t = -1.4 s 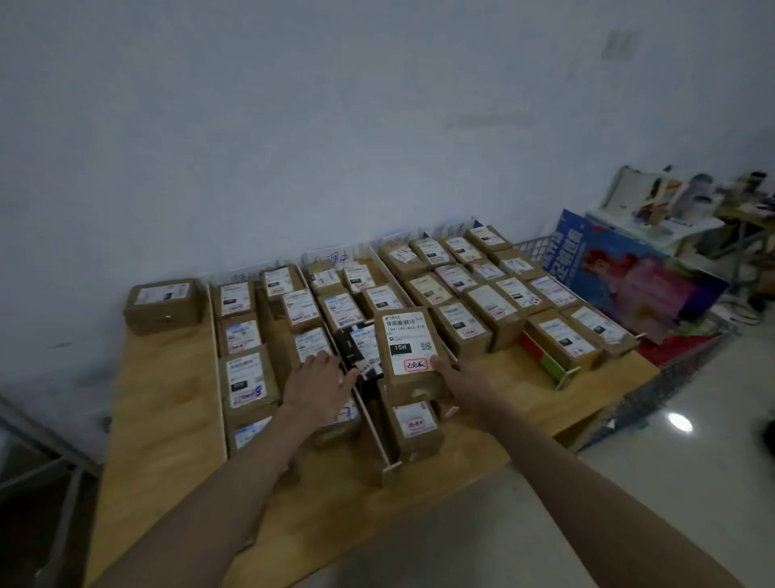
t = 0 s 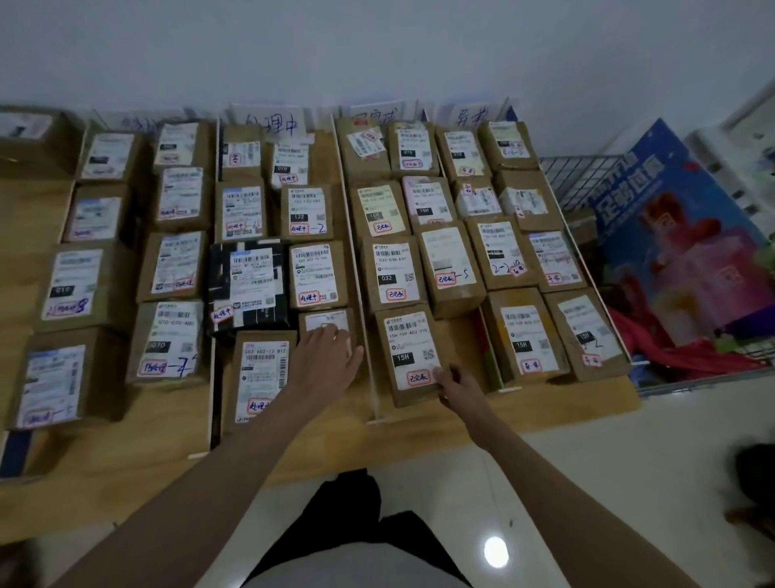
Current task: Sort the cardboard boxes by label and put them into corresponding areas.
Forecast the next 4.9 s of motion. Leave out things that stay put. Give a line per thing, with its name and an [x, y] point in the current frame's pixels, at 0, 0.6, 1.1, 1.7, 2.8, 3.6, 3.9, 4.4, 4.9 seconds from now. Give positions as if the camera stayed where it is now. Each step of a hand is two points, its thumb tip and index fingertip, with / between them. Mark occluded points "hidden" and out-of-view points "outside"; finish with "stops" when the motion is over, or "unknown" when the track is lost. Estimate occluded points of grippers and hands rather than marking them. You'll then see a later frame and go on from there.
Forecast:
taped cardboard box with white 150 label and green side marking: [33, 138] [33, 138] [33, 138] [33, 138] [33, 138] [18, 158] [9, 168] outside outside
left hand: [358, 345]/[344, 337] [348, 341]/[331, 315] [211, 396]/[185, 366] outside outside outside outside outside outside
right hand: [434, 368]/[433, 369] [432, 327]/[438, 316] [318, 329]/[319, 287] [63, 380]/[76, 334] [3, 156]/[24, 150] [12, 162]/[47, 139] outside/[35, 183] outside outside

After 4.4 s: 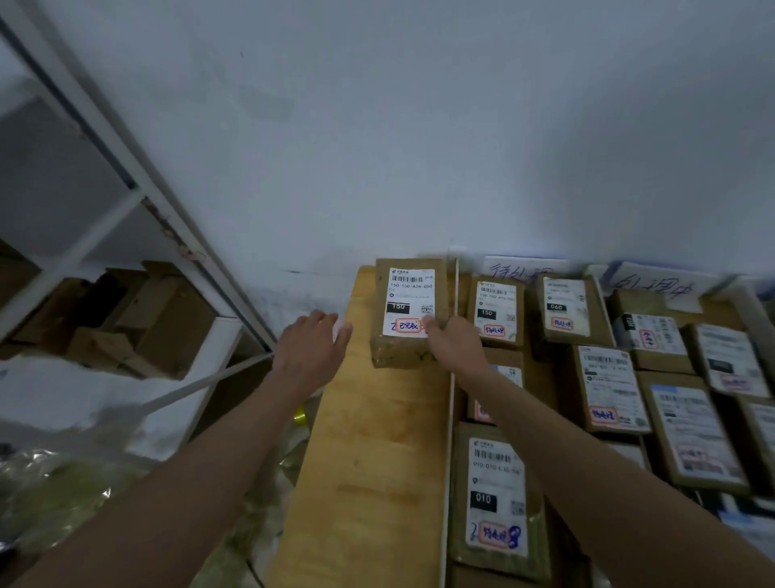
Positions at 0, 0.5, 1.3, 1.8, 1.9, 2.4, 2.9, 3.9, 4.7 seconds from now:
taped cardboard box with white 150 label and green side marking: [409, 310] [502, 511] outside hidden hidden outside outside outside outside
left hand: [347, 322]/[334, 314] [365, 542]/[341, 468] outside unknown
right hand: [428, 313]/[431, 340] [547, 535]/[537, 553] unknown

